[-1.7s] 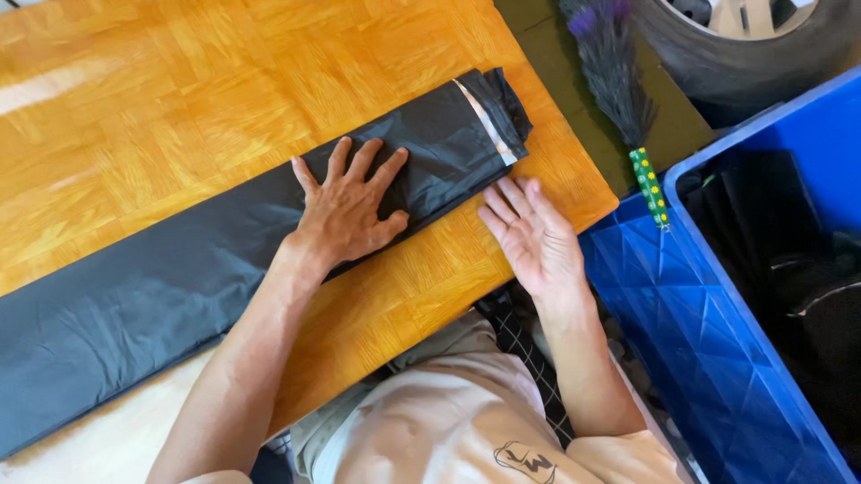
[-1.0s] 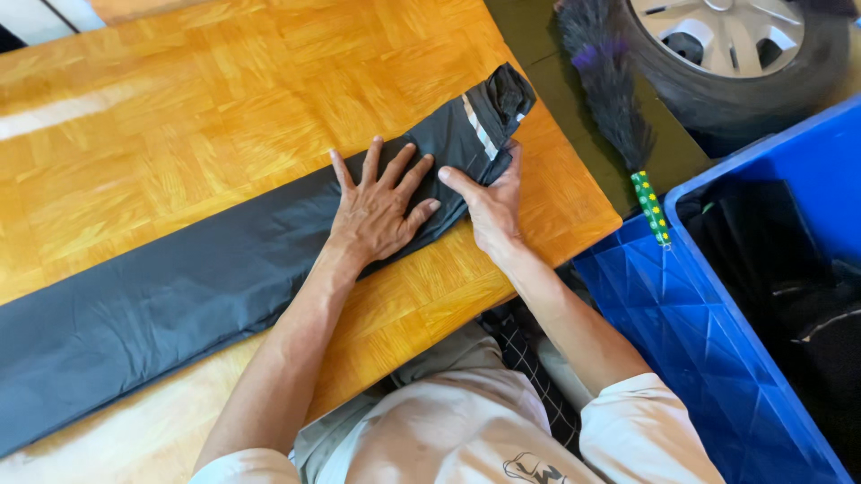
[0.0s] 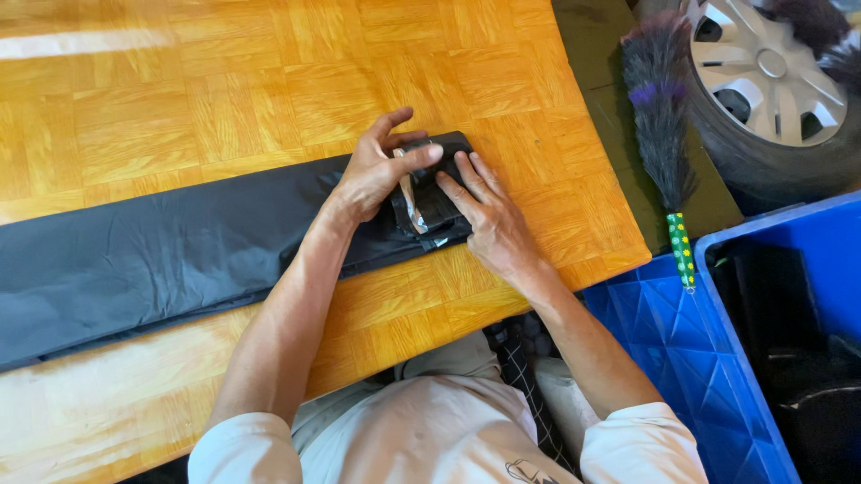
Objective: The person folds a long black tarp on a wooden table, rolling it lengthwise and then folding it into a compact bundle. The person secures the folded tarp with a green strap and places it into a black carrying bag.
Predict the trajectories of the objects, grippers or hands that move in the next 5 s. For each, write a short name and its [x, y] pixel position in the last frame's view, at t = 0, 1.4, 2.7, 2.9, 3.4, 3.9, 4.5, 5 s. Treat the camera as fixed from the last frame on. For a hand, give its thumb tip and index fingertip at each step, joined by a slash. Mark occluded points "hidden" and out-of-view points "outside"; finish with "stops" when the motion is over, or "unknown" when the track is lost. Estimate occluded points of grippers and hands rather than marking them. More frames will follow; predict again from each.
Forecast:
long black folded tarp: [202, 242] [163, 253] [281, 223] [299, 219] [297, 222] [288, 224] [283, 225] [281, 226]
left hand: [437, 155]/[407, 109] [388, 162]/[390, 135] [493, 201]/[522, 155] [530, 194]/[524, 155] [530, 197]/[534, 151] [528, 197]/[524, 154] [521, 199]/[513, 144] [526, 204]/[509, 140]
right hand: [482, 222]/[438, 178] [391, 187]/[406, 137] [587, 130]/[571, 124] [543, 166]/[568, 138] [543, 177]/[552, 144] [542, 181]/[539, 139] [516, 180]/[541, 146] [535, 186]/[565, 144]

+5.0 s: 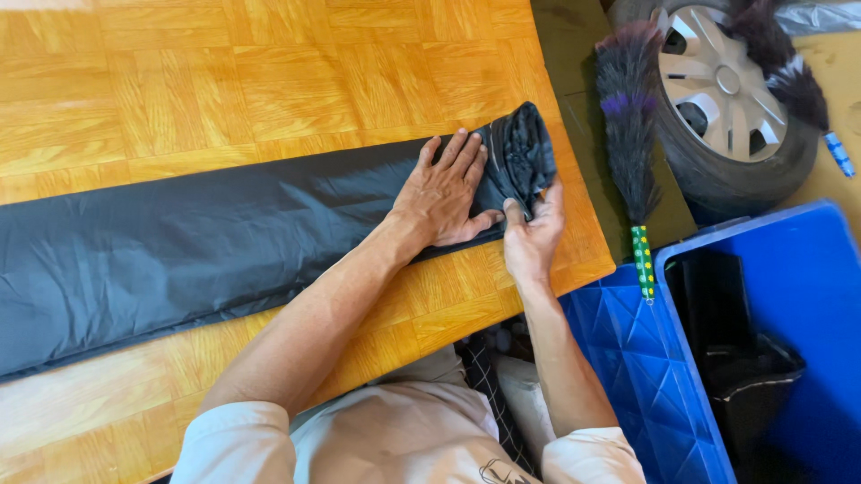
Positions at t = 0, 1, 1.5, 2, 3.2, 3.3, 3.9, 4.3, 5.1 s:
long black folded tarp: [229, 242] [216, 244] [211, 245] [201, 245] [162, 263] [159, 263] [125, 270] [145, 274] [170, 283]
left hand: [499, 221]/[483, 152] [438, 118]/[444, 100] [453, 149]/[453, 121] [443, 120]/[437, 102] [448, 288]/[451, 269] [451, 297]/[452, 271] [446, 323]/[453, 294] [358, 263]/[328, 202] [208, 282]/[103, 238]
right hand: [508, 201]/[541, 160] [490, 215]/[469, 179] [507, 158]/[500, 134] [427, 178]/[448, 142] [419, 191]/[434, 148] [419, 190]/[435, 146] [384, 190]/[437, 145] [387, 181]/[439, 145] [346, 233]/[432, 153]

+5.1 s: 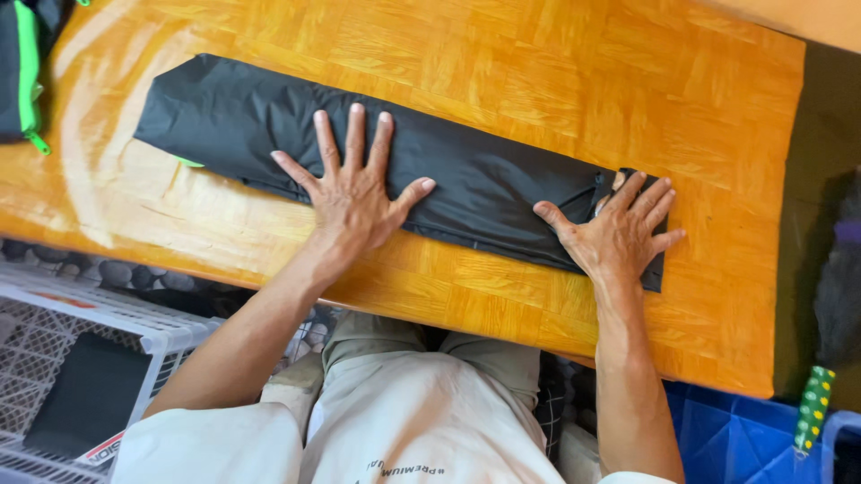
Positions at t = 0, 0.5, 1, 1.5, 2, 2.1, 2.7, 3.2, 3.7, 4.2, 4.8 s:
black pouch with green zipper: [11, 70] [11, 70] outside [62, 32] [544, 14] [623, 11] [680, 112] [656, 107] [644, 100] [644, 93] [636, 93]
left hand: [429, 183]/[387, 121] [370, 185]/[304, 118] [73, 129]/[65, 145] [6, 33]/[15, 33] unknown
right hand: [537, 203]/[641, 177] [534, 210]/[642, 181] [535, 210]/[646, 183] [538, 211]/[646, 183] [541, 215]/[645, 188] [540, 213]/[644, 184] [542, 211]/[640, 183] [542, 208]/[629, 187] [544, 206]/[632, 185] [543, 207]/[631, 185] [550, 209]/[625, 189]

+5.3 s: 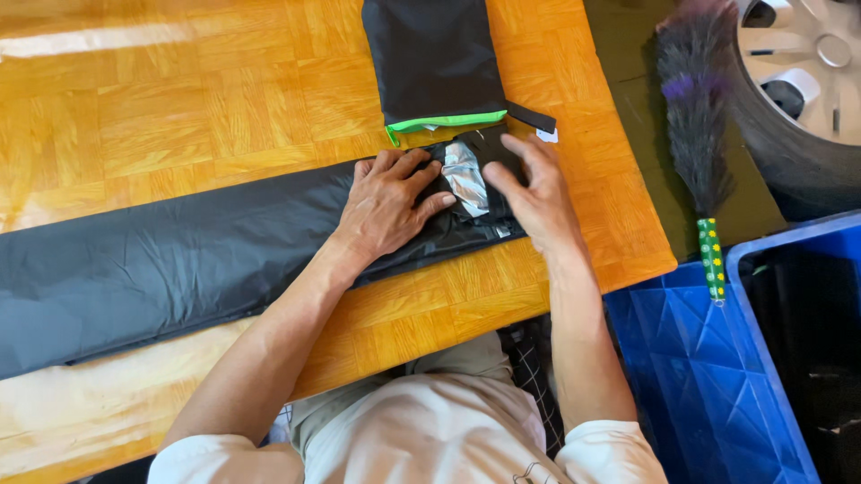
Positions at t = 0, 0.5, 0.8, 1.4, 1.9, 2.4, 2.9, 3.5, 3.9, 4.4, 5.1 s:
long black folded tarp: [229, 251] [233, 248] [232, 250] [182, 268] [156, 280] [147, 275] [132, 285] [154, 278] [211, 252] [254, 230] [266, 226]
black pouch with green zipper: [435, 56] [435, 56] [435, 56] [435, 56] [435, 56] [435, 56] [435, 56] [435, 56] [435, 56] [435, 56] [407, 63]
left hand: [452, 196]/[441, 167] [455, 209]/[452, 173] [450, 221]/[446, 182] [448, 250]/[432, 200] [427, 273]/[420, 227] [440, 298]/[441, 273] [329, 238]/[315, 189] [345, 279]/[334, 217] [404, 267]/[381, 190] [433, 246]/[404, 172] [428, 237]/[403, 175]
right hand: [478, 177]/[497, 140] [492, 185]/[527, 139] [490, 178]/[510, 163] [449, 219]/[483, 181] [409, 220]/[418, 179] [326, 246]/[350, 205] [352, 214]/[350, 183] [332, 216]/[340, 161] [387, 190]/[398, 138] [411, 185]/[424, 128] [478, 120]/[464, 107]

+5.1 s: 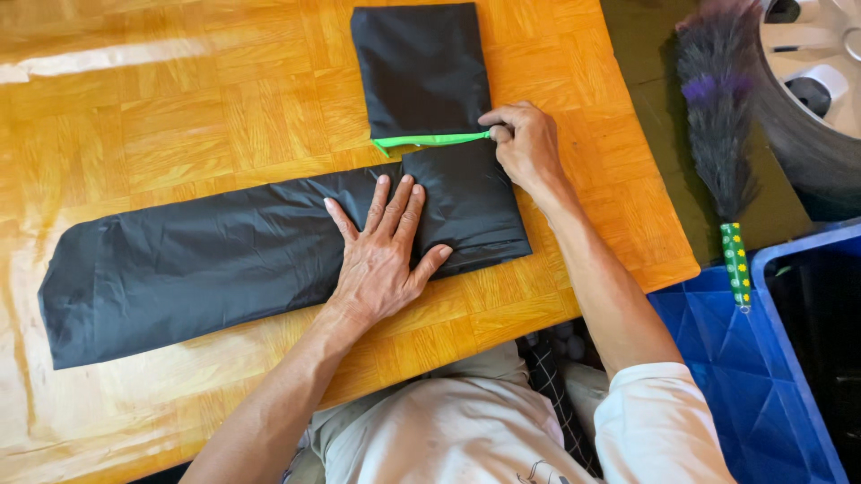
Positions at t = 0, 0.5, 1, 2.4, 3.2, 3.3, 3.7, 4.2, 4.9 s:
left hand: [447, 251]/[421, 189] [446, 251]/[418, 191] [438, 249]/[419, 188] [411, 210]/[410, 164] [420, 208]/[417, 172] [420, 208]/[414, 171] [409, 225]/[393, 183] [429, 236]/[410, 183] [426, 237]/[407, 184]
right hand: [493, 129]/[480, 116] [461, 189]/[478, 156] [437, 200]/[455, 159] [401, 225]/[406, 177] [420, 220]/[418, 169] [420, 220]/[418, 170] [406, 228]/[401, 173] [485, 170]/[490, 132] [481, 132]/[485, 127]

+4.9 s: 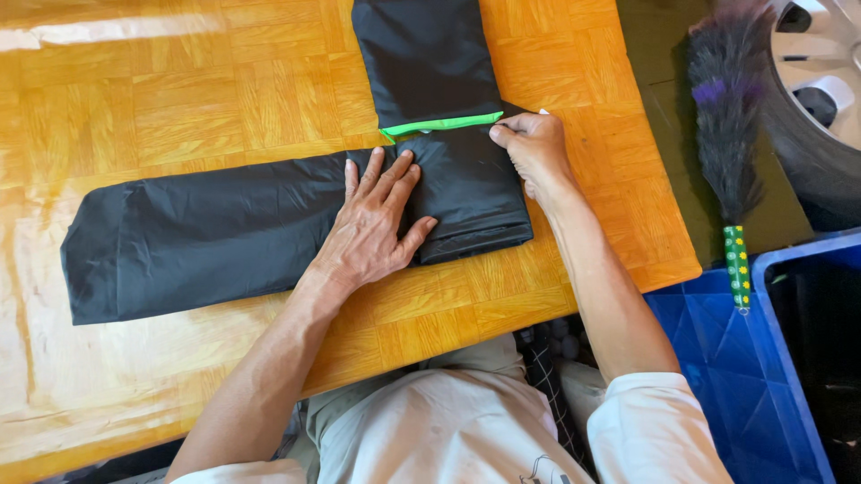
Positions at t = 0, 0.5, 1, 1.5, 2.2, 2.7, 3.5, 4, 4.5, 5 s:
left hand: [435, 223]/[418, 169] [430, 220]/[442, 165] [426, 217]/[437, 164] [420, 220]/[428, 163] [427, 230]/[421, 163] [431, 233]/[425, 154] [435, 232]/[411, 157] [438, 237]/[406, 170] [453, 272]/[405, 174] [411, 261]/[402, 207]
right hand: [492, 123]/[496, 117] [495, 152]/[502, 156] [500, 235]/[528, 171] [520, 236]/[499, 189] [428, 177]/[442, 130] [421, 193]/[434, 138] [419, 193]/[457, 131] [412, 194]/[413, 153] [414, 193]/[413, 148] [406, 204]/[412, 153]

